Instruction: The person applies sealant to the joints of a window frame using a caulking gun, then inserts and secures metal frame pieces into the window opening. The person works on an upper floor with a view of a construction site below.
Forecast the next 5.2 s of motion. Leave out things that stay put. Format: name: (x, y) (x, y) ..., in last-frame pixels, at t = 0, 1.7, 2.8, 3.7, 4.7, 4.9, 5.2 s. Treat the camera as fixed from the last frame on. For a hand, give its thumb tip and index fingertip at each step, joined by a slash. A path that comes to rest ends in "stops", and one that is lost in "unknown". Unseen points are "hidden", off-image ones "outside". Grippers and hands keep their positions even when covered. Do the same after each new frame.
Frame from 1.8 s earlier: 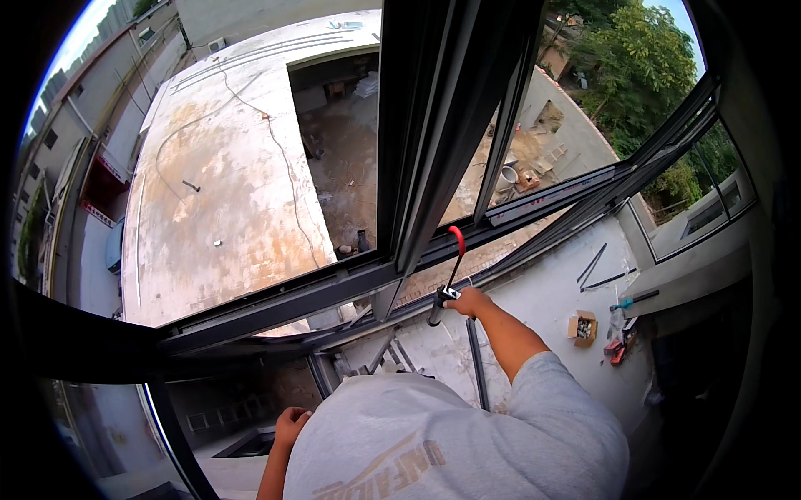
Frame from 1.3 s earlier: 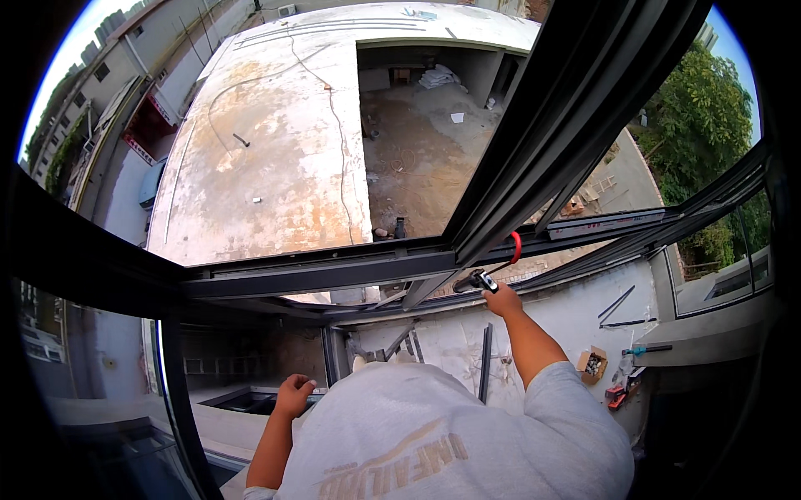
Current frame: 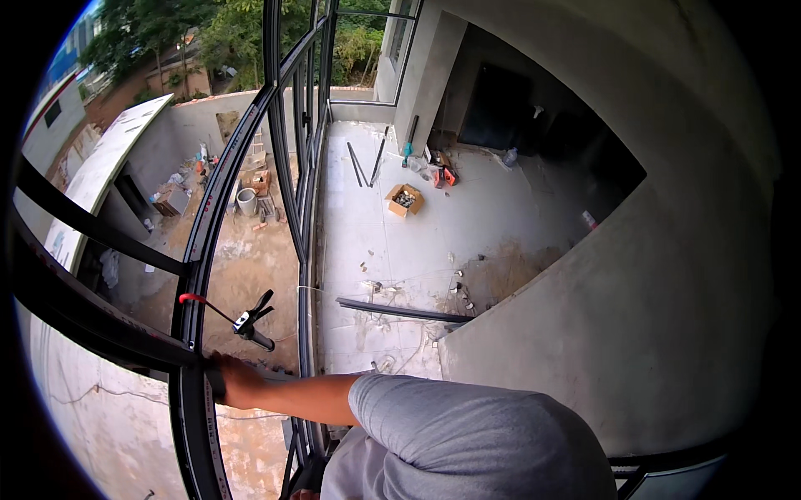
left hand: (308, 493)/(307, 490) (305, 499)/(301, 495) outside outside outside outside outside

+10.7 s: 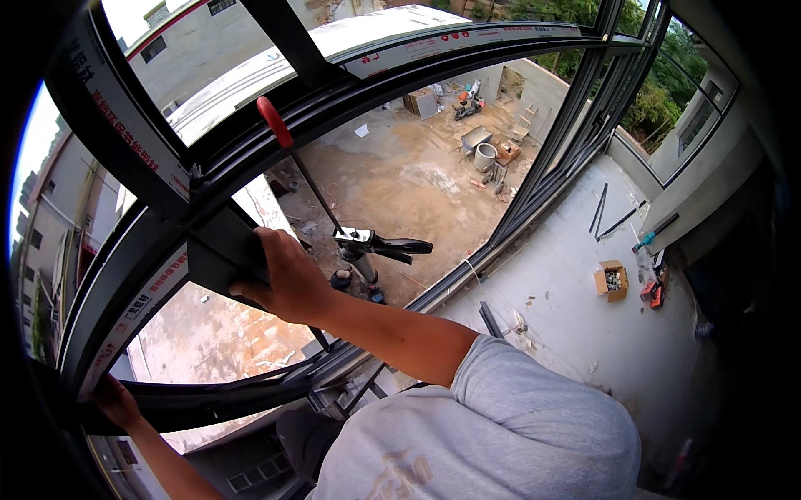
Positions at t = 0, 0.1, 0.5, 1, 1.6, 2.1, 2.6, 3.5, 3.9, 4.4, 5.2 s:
left hand: (93, 392)/(87, 373) (93, 390)/(89, 372) (134, 417)/(156, 425) unknown
right hand: (240, 289)/(259, 232) (239, 290)/(258, 232) (242, 290)/(260, 233) (244, 287)/(260, 231) (239, 290)/(251, 239) (247, 277)/(265, 230) (246, 281)/(262, 232) (260, 262)/(275, 216) (258, 265)/(274, 219) (257, 264)/(275, 217) (252, 273)/(270, 224)

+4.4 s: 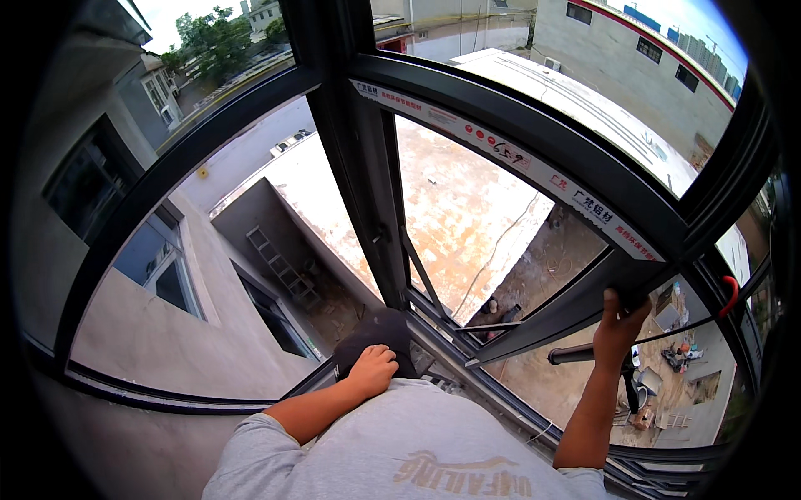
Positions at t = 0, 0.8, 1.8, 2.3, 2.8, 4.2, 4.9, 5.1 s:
left hand: (391, 372)/(393, 368) (402, 383)/(404, 372) (420, 363)/(422, 356) (403, 351)/(406, 350) (404, 348)/(410, 348) (375, 326)/(391, 325) (374, 302)/(377, 297) (374, 303)/(380, 298)
right hand: (611, 291)/(637, 287) (605, 290)/(634, 286) (617, 293)/(644, 290) (628, 291)/(644, 290) (631, 295)/(646, 293) (647, 312)/(652, 308) (661, 320)/(668, 314) (659, 318)/(668, 312)

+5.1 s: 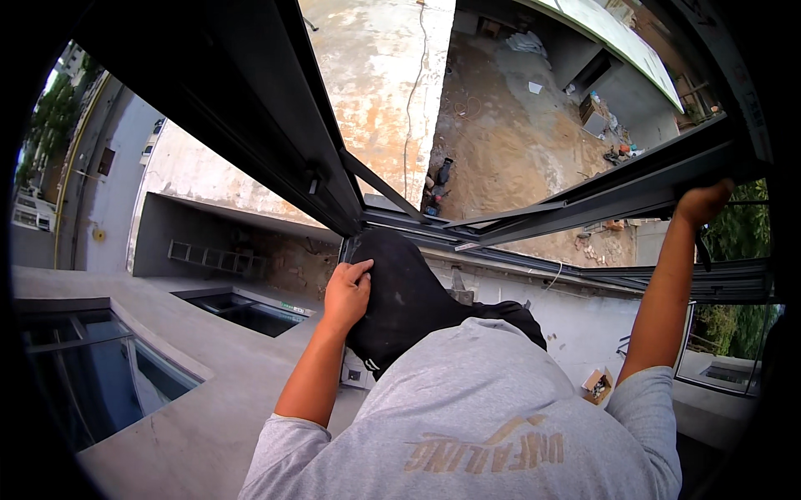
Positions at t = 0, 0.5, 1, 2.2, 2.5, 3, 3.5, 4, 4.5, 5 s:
left hand: (367, 275)/(370, 263) (368, 273)/(367, 267) (359, 281)/(349, 284) (362, 294)/(366, 246) (362, 293)/(366, 257) (362, 292)/(362, 266) (373, 289)/(363, 282) outside outside (465, 317)/(449, 317)

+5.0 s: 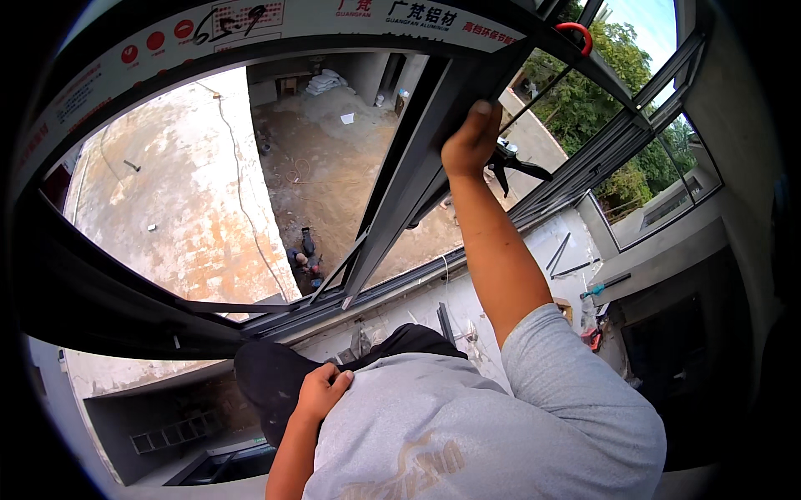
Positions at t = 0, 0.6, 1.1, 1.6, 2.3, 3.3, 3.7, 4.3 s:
left hand: (349, 375)/(338, 383) (340, 371)/(329, 374) (339, 366)/(327, 370) (340, 355)/(330, 354) (336, 363)/(331, 357) (84, 317)/(51, 298) unknown
right hand: (483, 104)/(475, 93) (475, 104)/(476, 91) (461, 107)/(470, 94) (453, 108)/(465, 97) (454, 129)/(467, 114) (393, 255)/(402, 255) (522, 90)/(527, 67) (517, 34)/(523, 10)

